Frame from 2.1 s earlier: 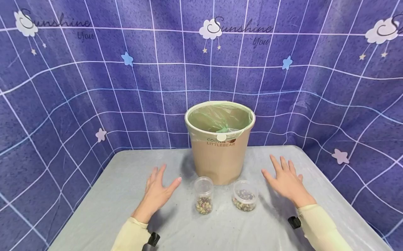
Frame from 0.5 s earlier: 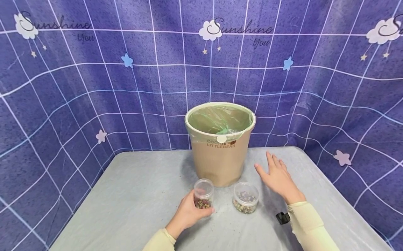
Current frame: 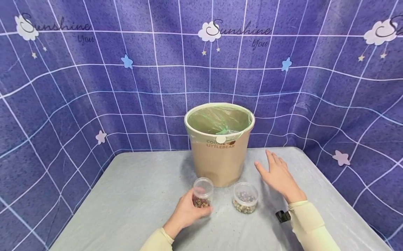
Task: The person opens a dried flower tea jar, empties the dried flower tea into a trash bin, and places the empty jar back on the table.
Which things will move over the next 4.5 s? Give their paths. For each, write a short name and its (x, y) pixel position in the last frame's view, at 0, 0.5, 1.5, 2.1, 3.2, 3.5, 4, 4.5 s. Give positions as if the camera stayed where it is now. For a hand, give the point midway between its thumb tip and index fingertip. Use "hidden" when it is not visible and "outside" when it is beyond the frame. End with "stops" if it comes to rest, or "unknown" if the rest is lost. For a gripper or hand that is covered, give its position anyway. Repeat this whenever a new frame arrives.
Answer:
tall clear plastic jar of dried flower tea: (202, 195) (202, 183) (190, 156) (193, 156) (196, 159) (196, 160) (199, 163) (202, 166)
clear screw lid of the tall jar: (203, 186) (203, 173) (192, 146) (197, 145) (203, 150) (205, 152) (209, 155) (213, 159)
left hand: (204, 200) (203, 188) (192, 164) (192, 163) (194, 165) (193, 167) (194, 170) (196, 173)
right hand: (258, 155) (258, 148) (258, 140) (256, 140) (251, 143) unknown

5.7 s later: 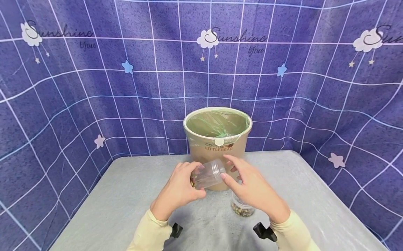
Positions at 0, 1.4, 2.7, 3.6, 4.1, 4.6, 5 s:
clear screw lid of the tall jar: (219, 170) (224, 176) stops
left hand: (199, 180) (201, 183) (199, 184) (198, 187) stops
right hand: (219, 165) (216, 168) (218, 168) (217, 170) (216, 171) stops

